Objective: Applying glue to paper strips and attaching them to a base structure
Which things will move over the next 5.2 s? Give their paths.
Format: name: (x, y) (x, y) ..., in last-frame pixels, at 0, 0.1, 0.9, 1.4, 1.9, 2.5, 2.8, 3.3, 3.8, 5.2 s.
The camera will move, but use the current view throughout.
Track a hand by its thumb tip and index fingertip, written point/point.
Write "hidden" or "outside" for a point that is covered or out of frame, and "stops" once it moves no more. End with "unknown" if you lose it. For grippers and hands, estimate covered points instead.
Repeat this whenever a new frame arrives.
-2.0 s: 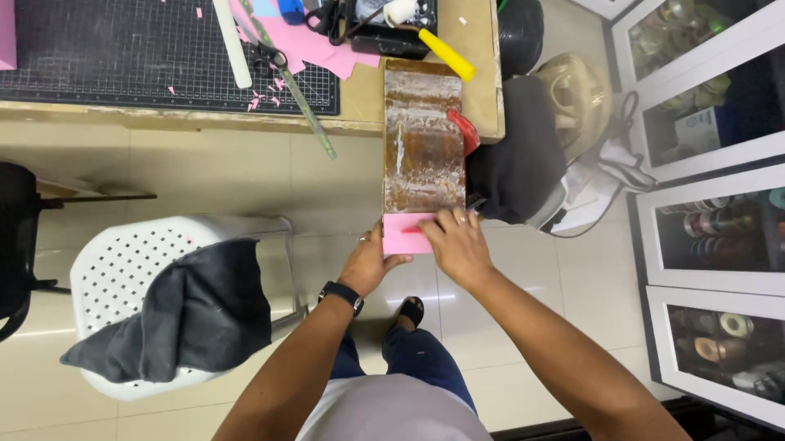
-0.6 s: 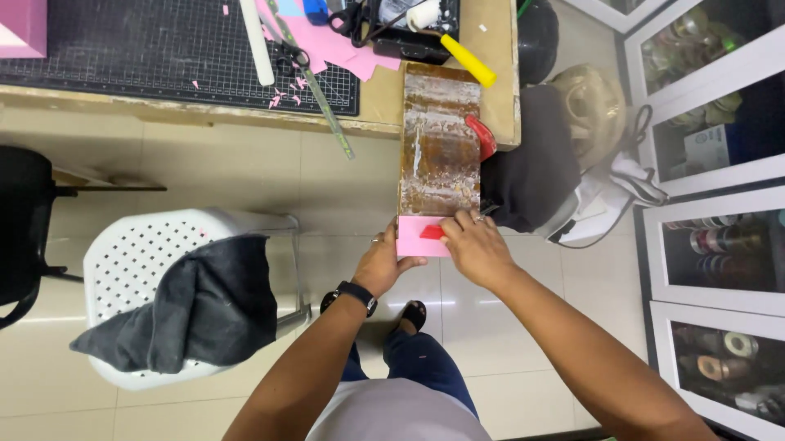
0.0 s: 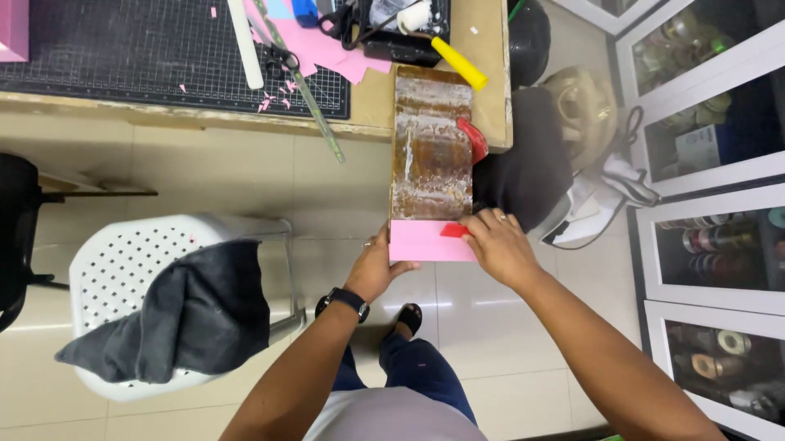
pink paper-covered box: (435, 241) (434, 235) (453, 235) (426, 236) (427, 237) (425, 237) (435, 238) stops
red plastic squeegee: (455, 229) (452, 228) (382, 235) (454, 225) (462, 233) (398, 225) (477, 250) (405, 239) (423, 243) (446, 234)
left hand: (427, 261)/(393, 216) (428, 259)/(393, 216) (416, 259)/(399, 228) (414, 262)/(386, 222) (422, 260)/(384, 219) (418, 262)/(385, 225) (419, 262)/(390, 226) (404, 256)/(388, 227) (406, 264)/(388, 229) (415, 260)/(388, 232)
right hand: (464, 236)/(464, 224) (462, 237)/(461, 225) (396, 242)/(392, 233) (464, 234)/(463, 225) (472, 241)/(472, 233) (408, 237)/(404, 224) (469, 264)/(481, 265) (399, 256)/(412, 250) (415, 260)/(434, 248) (442, 245)/(451, 245)

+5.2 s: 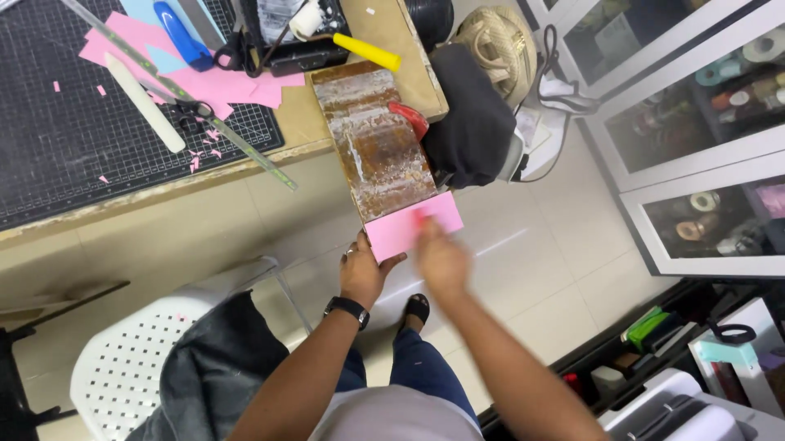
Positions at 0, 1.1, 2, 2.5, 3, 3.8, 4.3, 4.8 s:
pink paper-covered box: (413, 227) (414, 227) (414, 227) (415, 227) (413, 229) (445, 264) (401, 271) (425, 252)
red plastic squeegee: (422, 220) (422, 225) (403, 235) (376, 249) (407, 238) (400, 163) stops
left hand: (403, 255)/(368, 239) (405, 257)/(367, 236) (397, 261)/(365, 236) (387, 266)/(364, 235) (400, 260)/(367, 235) (444, 303)/(436, 288) (372, 315)/(384, 281) (424, 241)/(425, 237)
right hand: (422, 232)/(430, 229) (423, 236)/(428, 239) (404, 254)/(416, 245) (381, 265)/(389, 252) (409, 254)/(419, 244) (459, 159)/(453, 144) (440, 269)/(422, 260) (440, 234)/(424, 234)

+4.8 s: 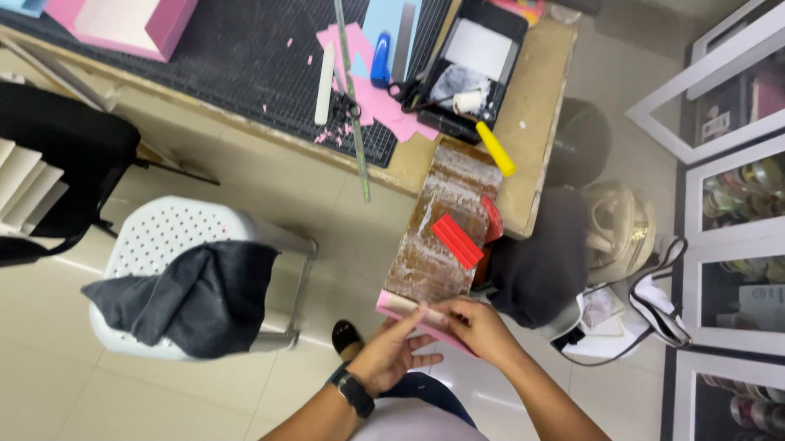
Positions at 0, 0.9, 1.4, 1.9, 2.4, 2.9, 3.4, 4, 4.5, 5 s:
pink paper-covered box: (421, 321) (430, 315) (436, 324) (429, 332) (426, 340) stops
yellow-handled glue roller: (486, 134) (519, 100) (503, 82) (465, 217) (422, 310) (462, 329) (502, 346) (454, 323) (491, 338) (523, 334)
left hand: (425, 308)/(429, 308) (436, 311)/(412, 303) (433, 323)/(406, 311) (413, 326)/(411, 318) (411, 329)/(414, 322) (406, 333)/(407, 321) (407, 331)/(409, 326) (408, 331)/(409, 333) (405, 332)/(407, 325) (406, 334)/(408, 325)
right hand: (445, 319)/(432, 309) (537, 109)/(529, 100) (513, 87)/(511, 76) (490, 241)/(476, 210) (450, 329)/(427, 312) (488, 351)/(466, 331) (530, 366)/(507, 346) (479, 346)/(459, 321) (516, 359)/(497, 336) (551, 359)/(531, 333)

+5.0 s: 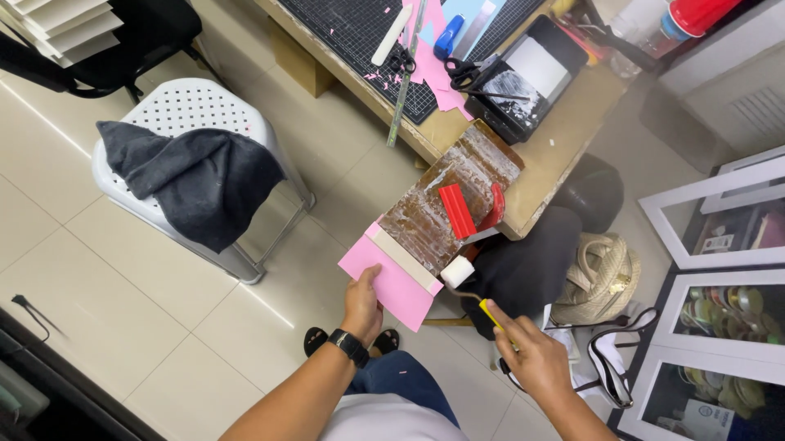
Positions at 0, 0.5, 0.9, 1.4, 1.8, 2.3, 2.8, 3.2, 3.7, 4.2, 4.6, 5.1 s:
pink paper-covered box: (391, 276) (392, 277) (394, 274) (404, 247) (403, 229) (418, 246) (415, 245) (416, 247) (411, 237) (414, 244) stops
red plastic squeegee: (457, 211) (457, 211) (457, 211) (451, 201) (458, 212) (494, 287) (373, 269) (381, 271) (435, 295) (422, 263) (429, 278) (437, 278)
yellow-handled glue roller: (485, 305) (540, 185) (535, 109) (524, 111) stops
left hand: (378, 266)/(382, 262) (382, 267)/(385, 266) (390, 267)/(391, 262) (425, 279)/(390, 250) (397, 248)/(423, 223) (408, 242)/(413, 229) (411, 232)/(414, 225) (414, 229)/(426, 219) (379, 267)/(419, 251) (384, 259)/(421, 237) stops
right hand: (501, 334)/(493, 303) (546, 209)/(549, 181) (536, 115)/(540, 108) (440, 207)/(461, 185) (441, 213)/(468, 205) (492, 269)/(502, 272) (399, 247)/(374, 253) (407, 252)/(373, 258) (426, 289)/(441, 294) (409, 281)/(432, 262) (432, 293)/(435, 276) (439, 291)/(440, 280)

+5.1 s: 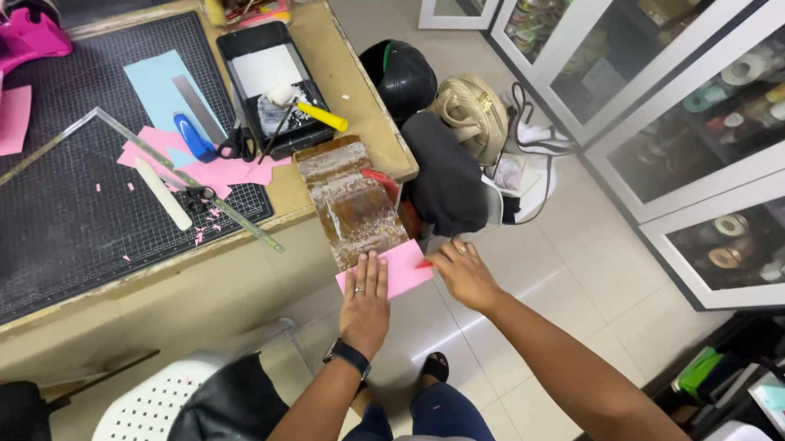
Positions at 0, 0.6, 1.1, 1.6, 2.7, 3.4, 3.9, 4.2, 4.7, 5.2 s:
red plastic squeegee: (424, 263) (403, 273) (387, 277) (372, 284) (360, 280) (365, 278) (367, 278) (366, 277) (364, 277) (358, 298)
dark grey cloth: (227, 402) (227, 402) (227, 402) (227, 402) (227, 402) (219, 396) (337, 315) (347, 322) (145, 421) (163, 432)
left hand: (388, 303)/(383, 262) (394, 301)/(376, 257) (369, 313)/(312, 286) (372, 313)/(338, 280) (380, 306)/(337, 280) (252, 377)/(247, 374) (362, 302)/(349, 300) (350, 292)/(340, 292) (103, 427)/(86, 423) (377, 311)/(335, 282)
right hand: (437, 269)/(428, 264) (417, 295)/(411, 260) (396, 296)/(401, 276) (382, 306)/(381, 271) (370, 292)/(357, 269) (357, 292)/(370, 252) (368, 293)/(368, 255) (363, 294)/(367, 253) (362, 286)/(365, 255) (367, 304)/(354, 293)

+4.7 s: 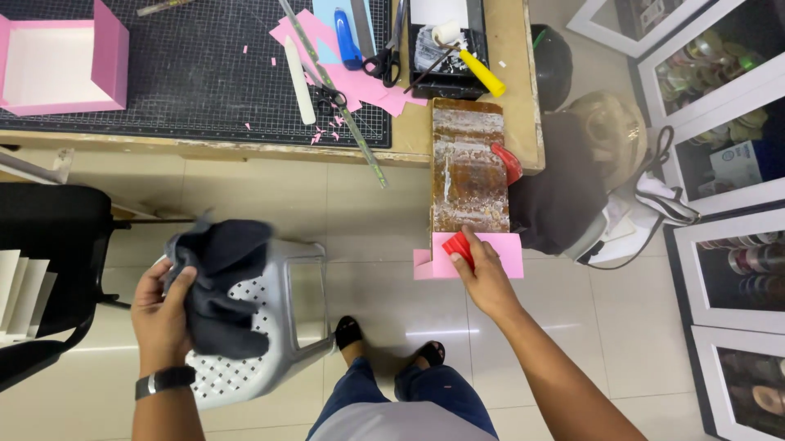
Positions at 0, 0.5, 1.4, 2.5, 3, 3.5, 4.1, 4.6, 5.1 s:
red plastic squeegee: (459, 247) (445, 264) (433, 265) (444, 254) (479, 267) (473, 268) (455, 264) (481, 267) (546, 271)
left hand: (189, 270)/(175, 259) (457, 284)/(426, 239) (456, 286)/(429, 239) (460, 298)/(426, 231) (448, 294)/(423, 234) stops
right hand: (456, 255)/(467, 227) (452, 274)/(444, 258) (446, 270)/(437, 260) (450, 263)/(445, 251) (481, 276)/(489, 266) (466, 284)/(487, 260) (452, 284)/(468, 256) (483, 296)/(492, 277) (543, 286)/(562, 263)

